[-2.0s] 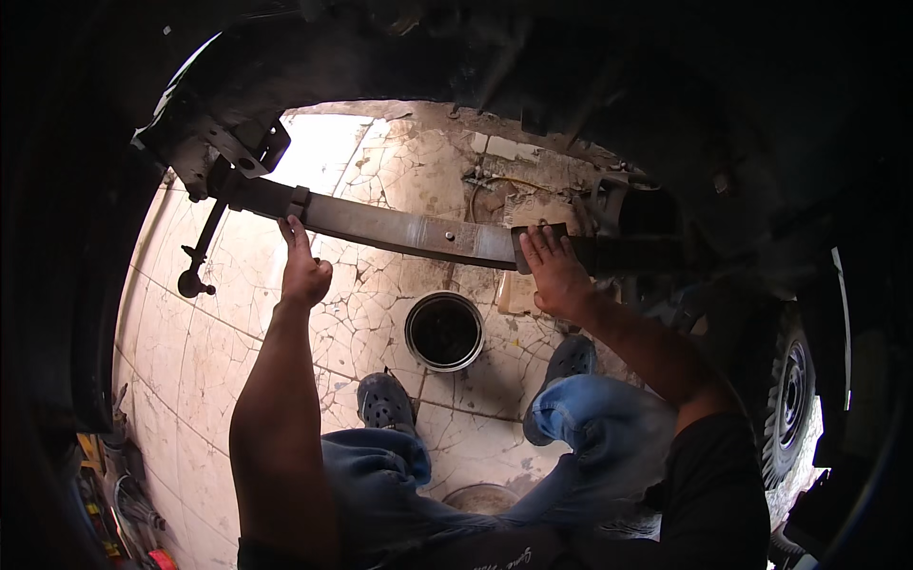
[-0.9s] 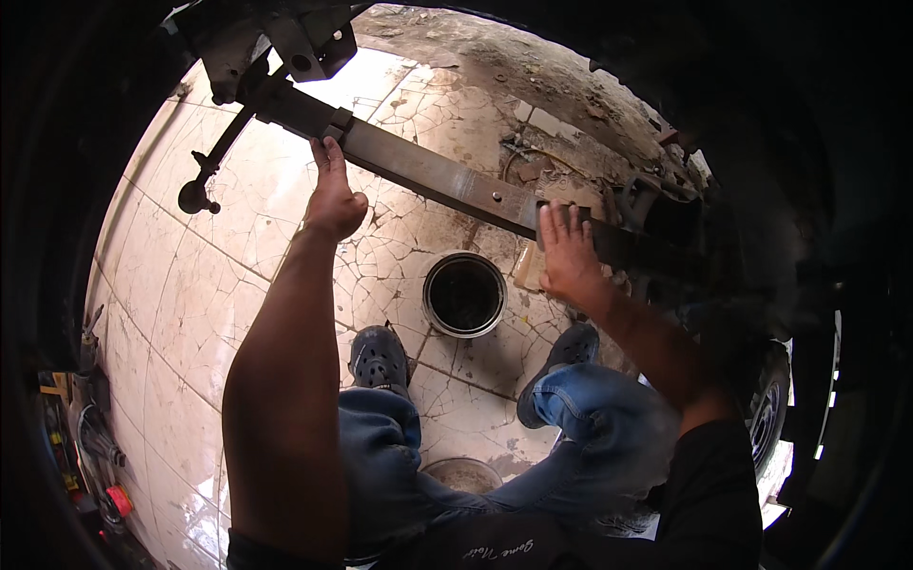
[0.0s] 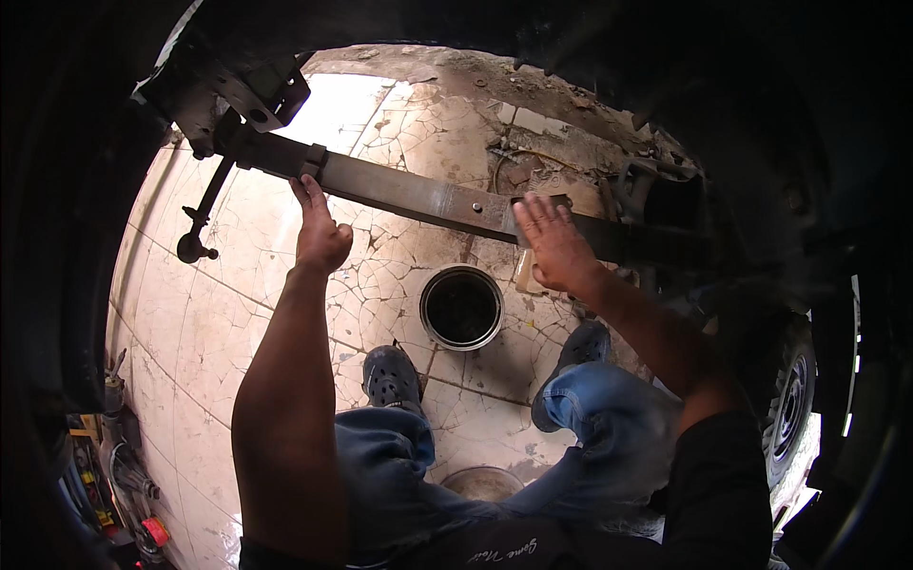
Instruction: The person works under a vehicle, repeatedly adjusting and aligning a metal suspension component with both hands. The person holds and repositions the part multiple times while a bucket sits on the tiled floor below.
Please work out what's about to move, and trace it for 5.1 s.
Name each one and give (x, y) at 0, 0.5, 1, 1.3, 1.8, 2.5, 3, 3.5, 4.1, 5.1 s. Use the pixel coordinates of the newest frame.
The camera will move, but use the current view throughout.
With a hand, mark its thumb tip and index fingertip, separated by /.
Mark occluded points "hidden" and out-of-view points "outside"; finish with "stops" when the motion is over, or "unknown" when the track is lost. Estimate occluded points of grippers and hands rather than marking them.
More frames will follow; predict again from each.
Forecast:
dark sandpaper piece: (541, 215) (534, 210) (518, 212) (525, 211) (531, 208) (527, 208) (516, 219) (517, 219) (526, 213) (523, 212)
right hand: (536, 263)/(521, 205) (519, 258)/(513, 193) (502, 264)/(500, 197) (512, 258)/(504, 197) (516, 252)/(508, 195) (518, 246)/(507, 195) (508, 264)/(494, 213) (515, 264)/(500, 212) (511, 259)/(505, 198) (509, 252)/(504, 197)

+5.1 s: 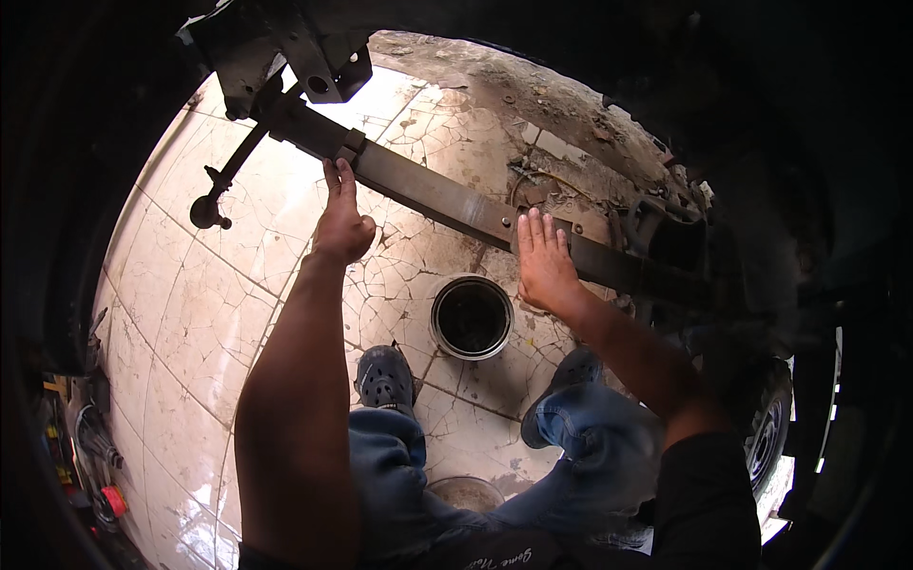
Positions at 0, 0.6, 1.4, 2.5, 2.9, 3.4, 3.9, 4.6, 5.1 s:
right hand: (524, 270)/(527, 217) (518, 283)/(524, 221) (514, 293)/(521, 228) (520, 292)/(522, 236) (520, 284)/(530, 229) (522, 274)/(532, 216) (514, 285)/(521, 228) (518, 281)/(525, 224) (519, 267)/(522, 218)

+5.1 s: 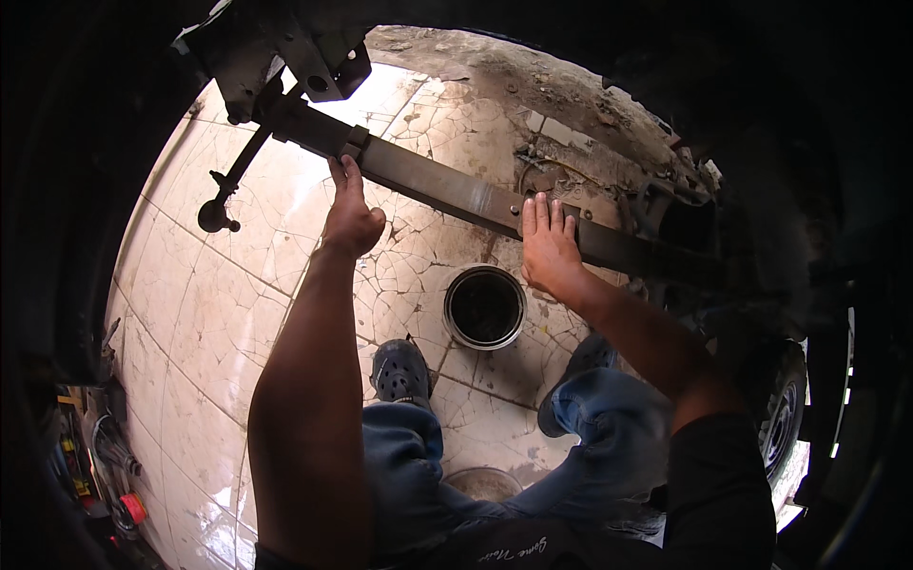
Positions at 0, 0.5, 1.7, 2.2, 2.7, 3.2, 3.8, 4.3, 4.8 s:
right hand: (532, 254)/(532, 204) (529, 260)/(529, 205) (530, 273)/(533, 209) (537, 277)/(537, 213) (539, 251)/(542, 201) (539, 262)/(542, 207) (533, 256)/(537, 197) unknown

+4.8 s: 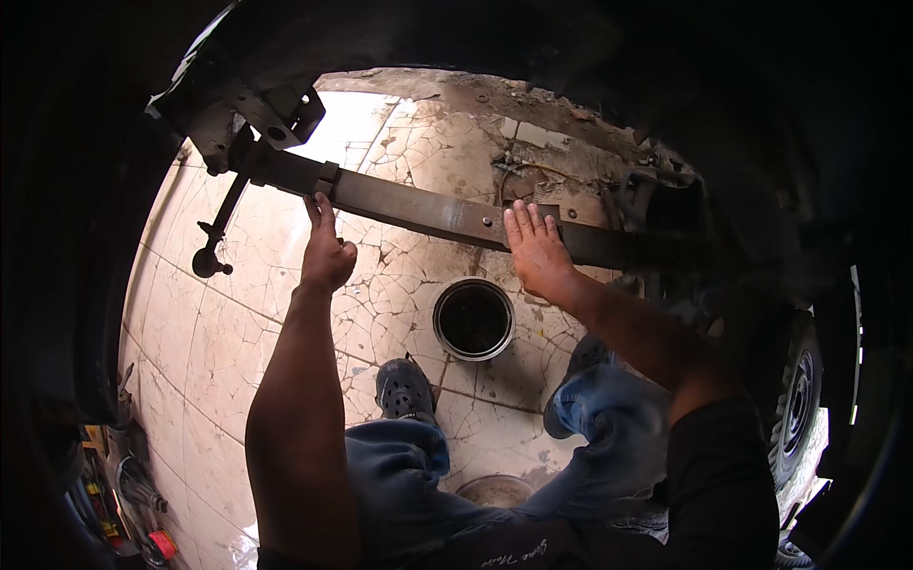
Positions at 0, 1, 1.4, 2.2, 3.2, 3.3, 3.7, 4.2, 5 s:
right hand: (519, 259)/(511, 212) (510, 246)/(498, 204) (516, 252)/(499, 202) (523, 266)/(500, 208) (512, 265)/(496, 203) (520, 269)/(501, 208) (516, 270)/(500, 208) (513, 273)/(499, 211) (526, 279)/(508, 218)

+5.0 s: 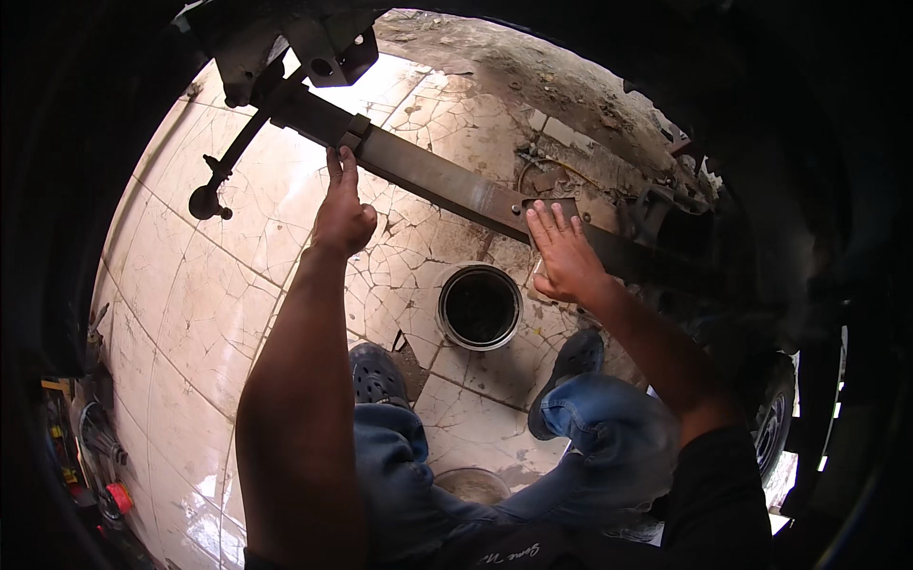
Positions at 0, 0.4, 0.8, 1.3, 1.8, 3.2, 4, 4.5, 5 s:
right hand: (538, 274)/(533, 209) (528, 260)/(526, 192) (530, 261)/(525, 195) (538, 269)/(530, 208) (543, 277)/(535, 215) (530, 253)/(526, 187) (539, 275)/(533, 213) (538, 261)/(528, 201) (536, 252)/(522, 192)

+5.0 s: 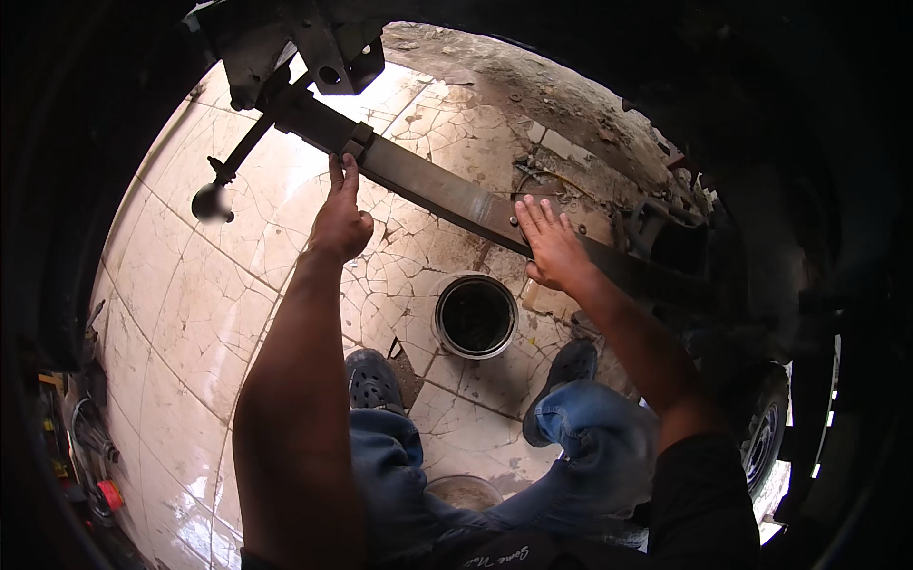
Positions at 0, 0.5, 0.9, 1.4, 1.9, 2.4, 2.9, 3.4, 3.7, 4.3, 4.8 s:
right hand: (532, 264)/(520, 205) (532, 262)/(517, 206) (534, 269)/(521, 210) (540, 272)/(527, 216) (547, 277)/(534, 222) (544, 274)/(529, 218) (536, 265)/(520, 209) (530, 259)/(519, 201) (543, 276)/(533, 217) (539, 278)/(535, 217) (544, 284)/(539, 223)

